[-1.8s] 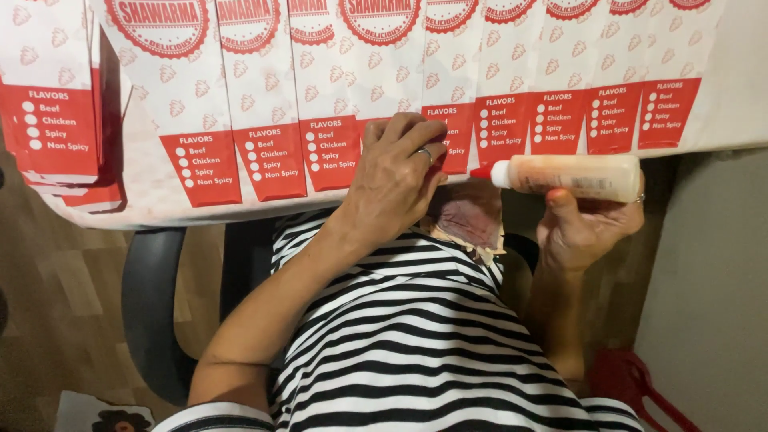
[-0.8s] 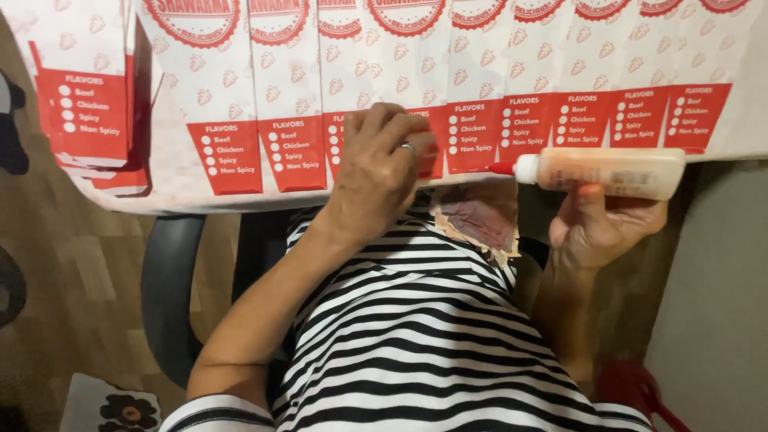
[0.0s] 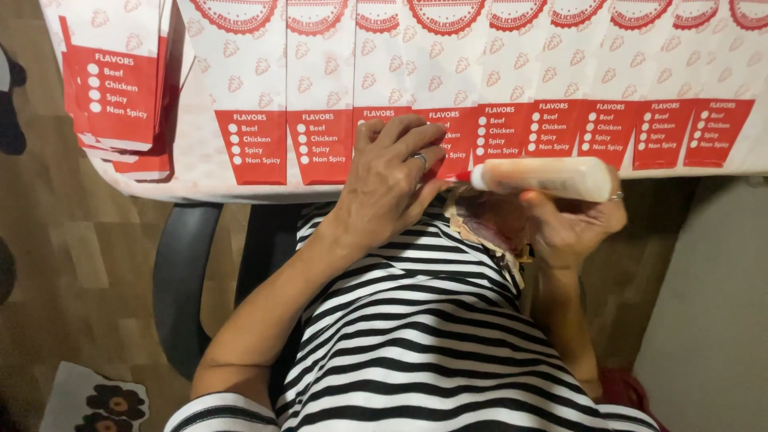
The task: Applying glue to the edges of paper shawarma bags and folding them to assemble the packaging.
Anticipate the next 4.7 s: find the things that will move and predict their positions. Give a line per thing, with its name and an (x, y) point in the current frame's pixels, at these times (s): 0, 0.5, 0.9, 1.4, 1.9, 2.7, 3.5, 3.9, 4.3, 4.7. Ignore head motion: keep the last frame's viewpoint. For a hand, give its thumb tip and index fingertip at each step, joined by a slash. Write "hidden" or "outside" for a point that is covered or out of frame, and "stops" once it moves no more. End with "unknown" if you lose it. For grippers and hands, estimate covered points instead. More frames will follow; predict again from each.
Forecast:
glue bottle with red nozzle: (540, 179) (503, 179) (578, 182) (461, 172) (483, 169) (474, 174) (362, 168) (428, 166) (383, 165) (429, 163)
left hand: (449, 183)/(440, 157) (428, 157)/(442, 156) (437, 152)/(442, 151) (369, 183)/(368, 163) (373, 180)/(365, 159) (358, 159)/(363, 151) (300, 195)/(297, 160) (310, 182)/(297, 159) (286, 171)/(294, 157) (244, 160)/(238, 157)
right hand: (532, 192)/(568, 173) (490, 189)/(525, 169) (572, 198)/(617, 154) (448, 187)/(491, 166) (468, 181)/(509, 163) (459, 178)/(449, 164) (347, 187)/(380, 154) (416, 189)/(463, 174) (370, 183)/(410, 155) (418, 182)/(459, 146)

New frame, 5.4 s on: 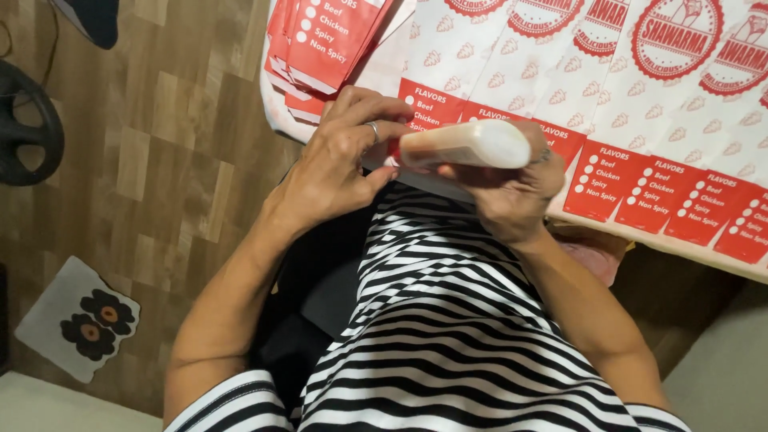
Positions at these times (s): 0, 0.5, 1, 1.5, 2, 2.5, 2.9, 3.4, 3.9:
glue bottle with red nozzle: (463, 145) (526, 160) (465, 152) (742, 228) outside outside stops
left hand: (391, 166)/(412, 133) (410, 151)/(411, 134) (376, 155)/(415, 128) (427, 181)/(453, 167) (764, 279)/outside outside outside outside outside
right hand: (451, 171)/(490, 143) (505, 182)/(560, 169) (526, 147)/(490, 135) (749, 245)/outside outside outside outside outside outside

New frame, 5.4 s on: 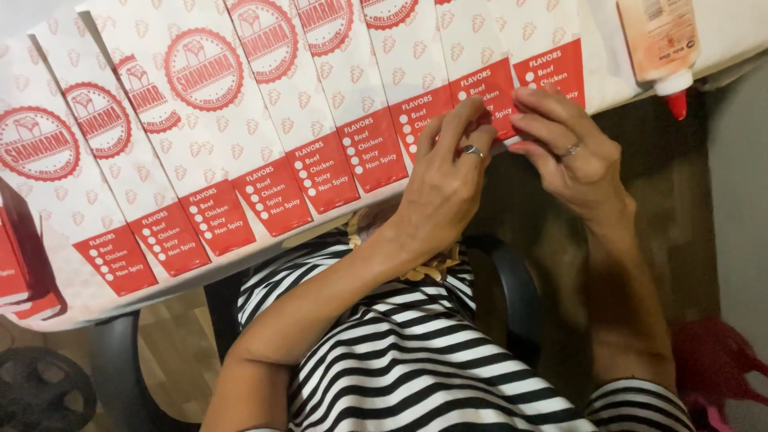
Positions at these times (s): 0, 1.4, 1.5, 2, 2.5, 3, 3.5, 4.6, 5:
left hand: (486, 139)/(486, 126) (462, 134)/(470, 130) (457, 146)/(475, 128) (448, 157)/(477, 124) (465, 160)/(475, 137) (420, 171)/(416, 159) (423, 167)/(413, 163) (418, 161)/(409, 169) (438, 151)/(419, 138)
right hand: (512, 141)/(514, 115) (508, 108)/(521, 102) (513, 106)/(521, 106) (530, 105)/(517, 100) (543, 106)/(516, 101) (448, 166)/(447, 149) (446, 159)/(448, 154) (427, 139)/(451, 123) (435, 135)/(450, 129)

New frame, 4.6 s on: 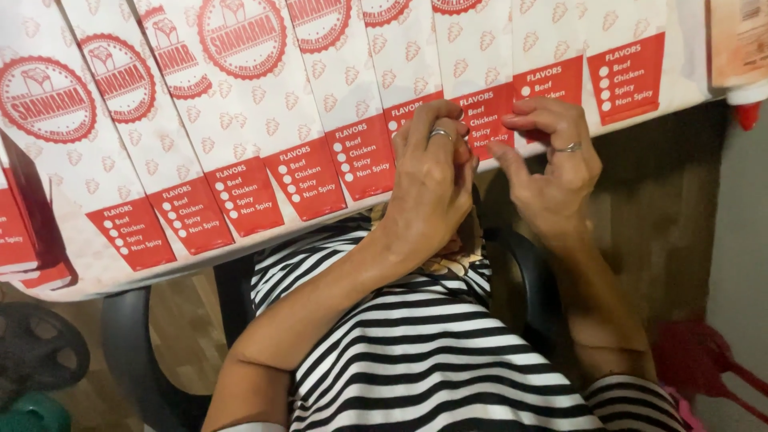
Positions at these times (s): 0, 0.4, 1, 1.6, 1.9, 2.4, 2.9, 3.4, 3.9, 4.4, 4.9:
red and white shawarma bag: (341, 84) (341, 84) (341, 84) (341, 84) (341, 84) (341, 84) (341, 84) (341, 84) (349, 96) stops
left hand: (468, 156)/(460, 164) (488, 146)/(472, 131) (463, 157)/(473, 145) (397, 191)/(404, 178) (403, 188)/(403, 165) (410, 171)/(396, 177) (408, 164)/(401, 167) (377, 213)/(371, 200) (351, 205)/(347, 198) (349, 192)/(346, 200) (347, 191)/(343, 196)
right hand: (487, 134)/(516, 119) (498, 131)/(515, 125) (507, 130)/(508, 126) (443, 182)/(442, 165) (448, 182)/(442, 170) (427, 163)/(450, 163) (426, 155)/(436, 144) (412, 170)/(403, 158) (372, 200)/(369, 190) (372, 185)/(383, 183) (368, 181)/(377, 172)

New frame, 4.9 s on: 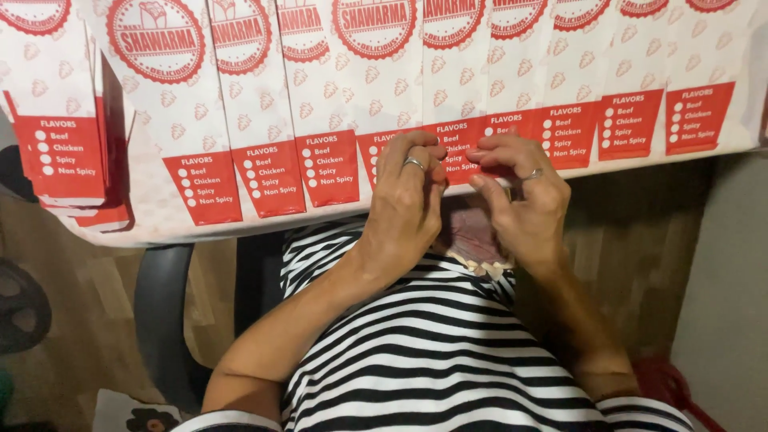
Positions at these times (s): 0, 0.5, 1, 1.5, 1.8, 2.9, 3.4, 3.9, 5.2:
left hand: (435, 179)/(436, 181) (457, 173)/(447, 165) (387, 202)/(387, 190) (376, 200)/(371, 201) (378, 190)/(370, 200) (368, 215)/(368, 202) (313, 212)/(309, 198) (311, 207)/(309, 208) (266, 236)/(270, 222)
right hand: (467, 171)/(480, 163) (488, 164)/(485, 160) (410, 202)/(409, 185) (400, 196)/(401, 191) (401, 182)/(410, 185) (398, 179)/(399, 176) (335, 211)/(332, 198) (331, 200)/(344, 200) (307, 203)/(287, 189)

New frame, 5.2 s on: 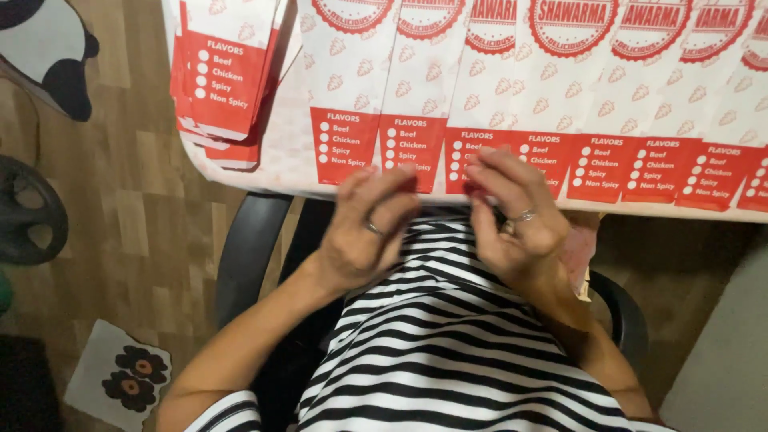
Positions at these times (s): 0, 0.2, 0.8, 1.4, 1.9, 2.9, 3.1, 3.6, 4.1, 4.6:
red and white shawarma bag: (347, 77) (347, 77) (347, 77) (347, 77) (347, 77) (339, 81) (338, 81) (333, 83) (331, 78) (345, 81)
left hand: (412, 210)/(418, 196) (391, 193)/(391, 179) (389, 184)/(383, 183) (378, 176)/(374, 172) (382, 178)/(380, 164) (313, 187)/(313, 185) (310, 179)/(308, 183) (312, 173)/(294, 172) (309, 168)/(302, 153) (320, 203)/(328, 172)
right hand: (473, 186)/(467, 167) (412, 194)/(412, 176) (415, 186)/(422, 188) (411, 176)/(420, 166) (415, 179)/(415, 165) (340, 188)/(345, 188) (339, 183)/(349, 185) (332, 171)/(340, 167) (345, 175)/(345, 168) (365, 181)/(357, 172)

